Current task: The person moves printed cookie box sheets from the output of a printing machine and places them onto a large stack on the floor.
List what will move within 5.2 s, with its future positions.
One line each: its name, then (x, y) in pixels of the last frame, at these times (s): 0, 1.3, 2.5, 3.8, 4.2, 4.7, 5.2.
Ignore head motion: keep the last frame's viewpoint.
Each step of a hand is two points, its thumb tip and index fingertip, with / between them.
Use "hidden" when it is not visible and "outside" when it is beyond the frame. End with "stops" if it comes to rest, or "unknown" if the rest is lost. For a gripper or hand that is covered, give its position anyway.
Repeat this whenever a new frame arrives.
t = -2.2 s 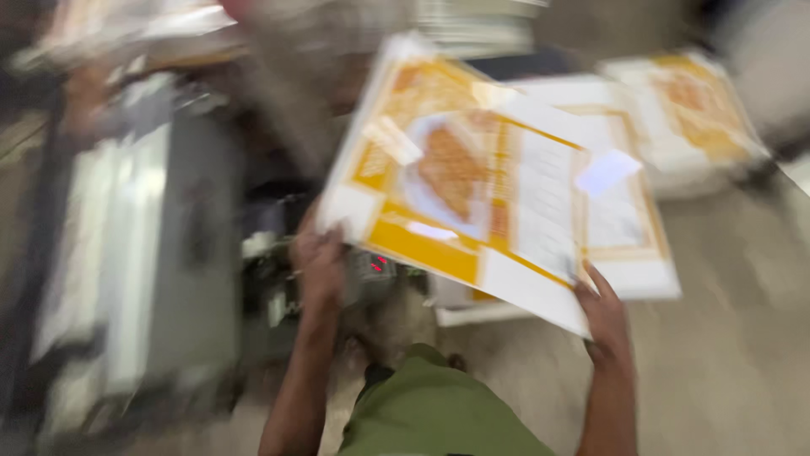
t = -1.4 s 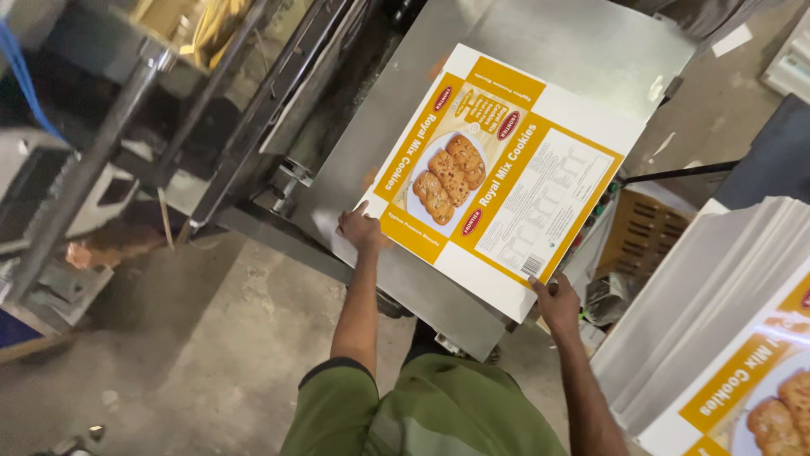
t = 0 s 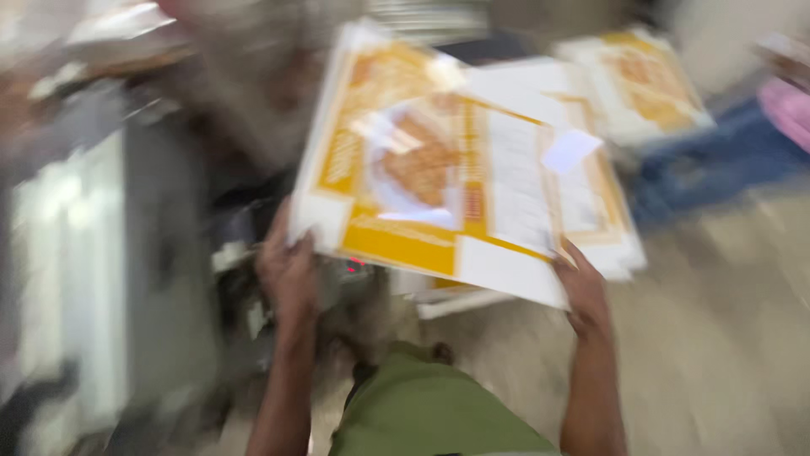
printed cookie box sheet: (576, 171) (576, 171) (262, 164) hidden hidden hidden hidden
printed cookie box sheet: hidden hidden (423, 129) (423, 129) (565, 177) (378, 159) (232, 206)
left hand: (315, 228)/(298, 195) (79, 339)/(78, 324) (182, 305)/(162, 294) (406, 248)/(392, 231) (487, 252)/(474, 228) (277, 268)/(265, 256) (167, 335)/(159, 329)
right hand: (550, 255)/(560, 236) (395, 237)/(408, 201) (381, 188)/(385, 166) (539, 247)/(566, 228) (617, 261)/(651, 248) (471, 214)/(477, 193) (318, 251)/(325, 237)

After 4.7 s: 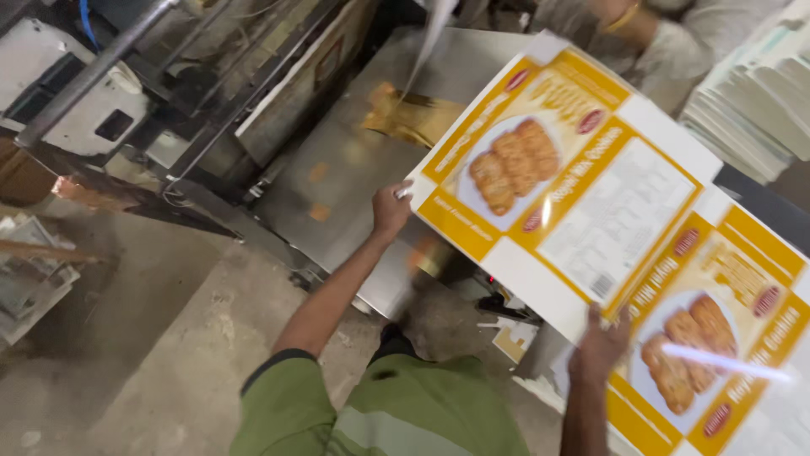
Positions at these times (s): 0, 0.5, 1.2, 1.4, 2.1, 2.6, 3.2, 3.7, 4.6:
printed cookie box sheet: (566, 193) (424, 123) hidden hidden hidden hidden hidden hidden hidden
printed cookie box sheet: (715, 348) (715, 348) (715, 348) (735, 307) (562, 152) (425, 126) hidden hidden hidden
printed cookie box sheet: hidden hidden hidden hidden (682, 314) (682, 314) (682, 314) (665, 321) (436, 147)
left hand: (410, 195)/(412, 179) (302, 165)/(302, 156) (503, 247)/(502, 230) (574, 316)/(574, 285) (404, 180)/(403, 158) (313, 164)/(313, 153) (373, 136)/(379, 132) (549, 332)/(552, 303) (316, 175)/(316, 161)
right hand: (593, 308)/(617, 298) (447, 211)/(460, 207) (672, 392)/(721, 411) (677, 413)/(712, 430) (593, 277)/(612, 265) (450, 206)/(466, 200) (651, 315)/(668, 309) (652, 434)/(697, 455) (462, 215)/(484, 205)

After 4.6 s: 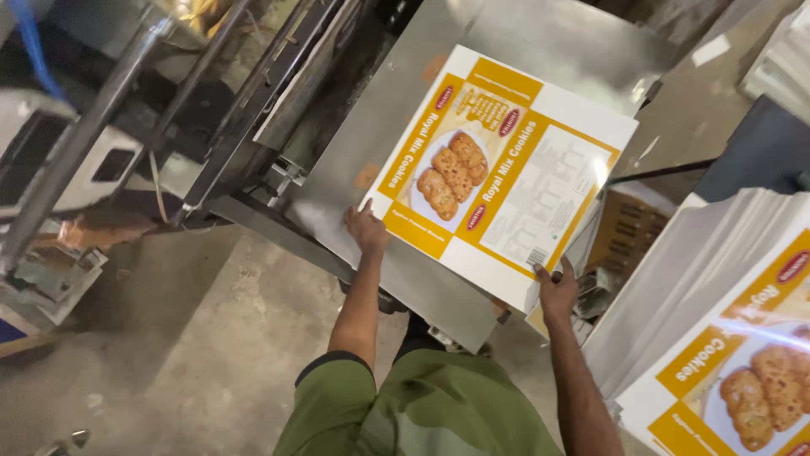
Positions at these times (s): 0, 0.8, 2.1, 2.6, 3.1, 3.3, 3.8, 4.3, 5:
printed cookie box sheet: (740, 374) (740, 374) (506, 187) (436, 170) hidden hidden hidden hidden hidden
printed cookie box sheet: hidden hidden (751, 381) (751, 381) (751, 381) (750, 391) (759, 358) (484, 172) hidden
left hand: (373, 217)/(372, 202) (488, 276)/(491, 264) (384, 226)/(385, 211) (344, 208)/(335, 205) (571, 335)/(570, 317) (596, 410)/(602, 379) (587, 339)/(612, 316) (360, 212)/(359, 195) (305, 141)/(310, 135)
right hand: (539, 273)/(562, 261) outside (548, 285)/(574, 276) (497, 266)/(508, 249) outside outside outside (526, 263)/(550, 251) (621, 350)/(668, 346)

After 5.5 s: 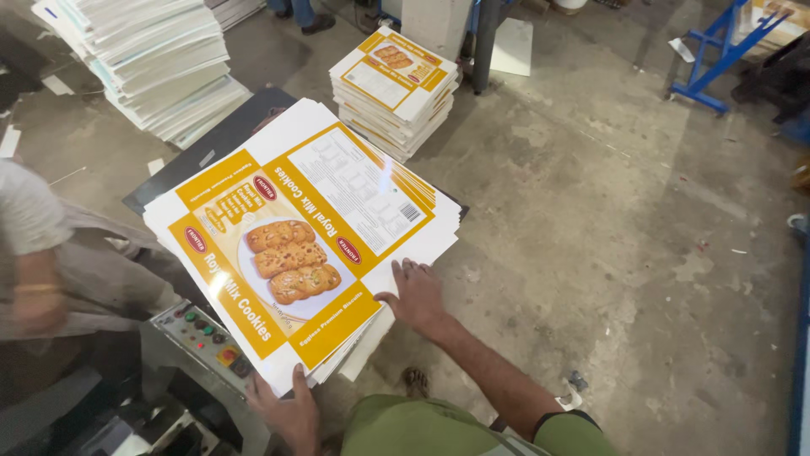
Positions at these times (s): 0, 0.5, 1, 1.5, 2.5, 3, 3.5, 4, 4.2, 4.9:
printed cookie box sheet: (304, 241) (271, 213) (135, 382) outside hidden hidden hidden hidden hidden hidden
printed cookie box sheet: hidden (104, 380) (104, 380) (104, 380) (130, 327) outside outside hidden hidden hidden
printed cookie box sheet: hidden hidden hidden hidden outside outside outside outside outside (17, 396)
left hand: (297, 372)/(267, 365) (132, 423)/(82, 416) outside outside outside/(9, 448) outside outside outside (228, 382)/(199, 375) outside
right hand: (378, 299)/(398, 265) (381, 258)/(373, 253) (165, 421)/(166, 391) outside (342, 276)/(343, 254) (126, 411)/(114, 383) outside (275, 310)/(272, 297) (379, 274)/(390, 244) (319, 286)/(315, 263)

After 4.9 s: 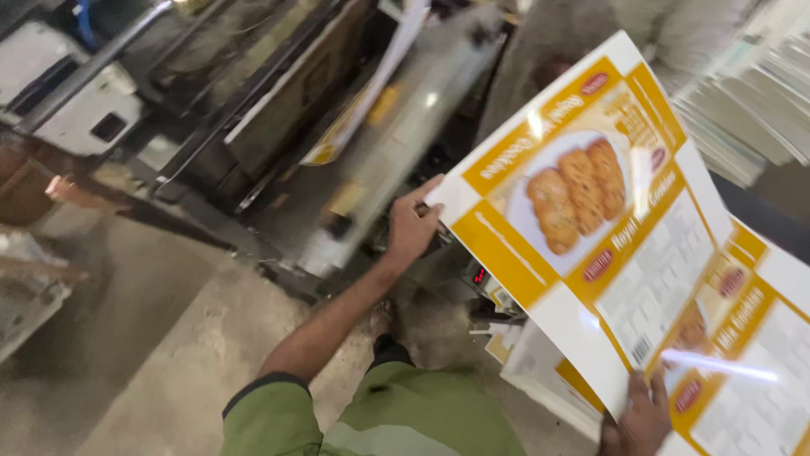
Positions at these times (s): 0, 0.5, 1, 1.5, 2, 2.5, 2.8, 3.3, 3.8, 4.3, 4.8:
printed cookie box sheet: (595, 228) (420, 136) (375, 102) hidden hidden hidden hidden hidden hidden hidden hidden
printed cookie box sheet: (740, 355) (740, 355) (740, 355) (654, 339) (640, 294) (457, 161) (428, 153) hidden hidden hidden hidden
printed cookie box sheet: hidden hidden hidden hidden (584, 228) (584, 228) (584, 228) (584, 228) (697, 312) (596, 199) (410, 112)
left hand: (441, 210)/(440, 182) (317, 183)/(318, 171) (286, 122)/(288, 115) (532, 320)/(527, 288) (516, 238)/(525, 211) (333, 185)/(333, 171) (302, 170)/(302, 159) (309, 128)/(315, 119) (528, 299)/(532, 270) (449, 186)/(453, 160) (314, 165)/(310, 150)
right hand: (633, 390)/(653, 378) (465, 235)/(480, 229) (462, 235)/(474, 218) (607, 419)/(649, 434) (667, 418)/(672, 409) (481, 211)/(494, 201) (445, 206)/(455, 202) (573, 293)/(609, 288) (626, 408)/(659, 421) (605, 370)/(643, 356) (452, 215)/(470, 209)

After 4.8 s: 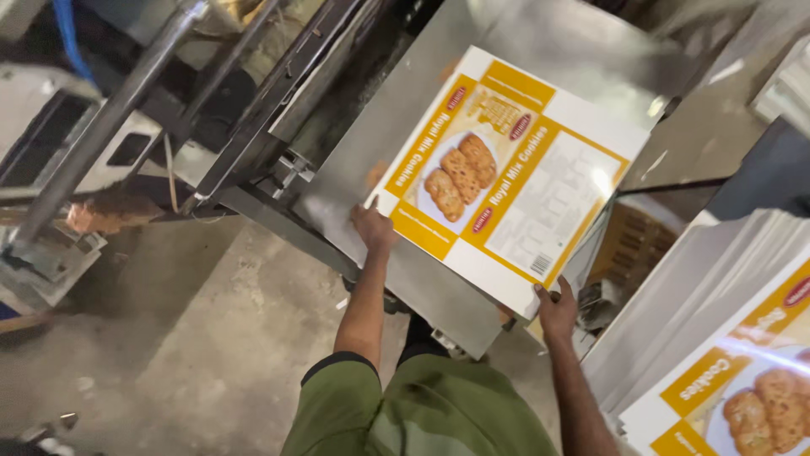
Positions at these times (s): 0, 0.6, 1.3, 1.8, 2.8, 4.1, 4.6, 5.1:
printed cookie box sheet: (747, 386) (747, 386) (712, 364) (618, 204) hidden hidden hidden hidden
printed cookie box sheet: hidden hidden hidden (798, 419) (798, 419) (551, 194) (475, 156) hidden
left hand: (382, 211)/(378, 193) (377, 169)/(385, 158) (660, 407)/(667, 381) (459, 229)/(459, 204) (376, 140)/(387, 128) (408, 206)/(411, 189) (344, 172)/(342, 165) (453, 193)/(460, 184)
right hand: (537, 287)/(555, 278) (650, 392)/(697, 382) outside (662, 379)/(680, 366) (670, 392)/(718, 394) (575, 297)/(598, 292) (496, 242)/(504, 239) outside

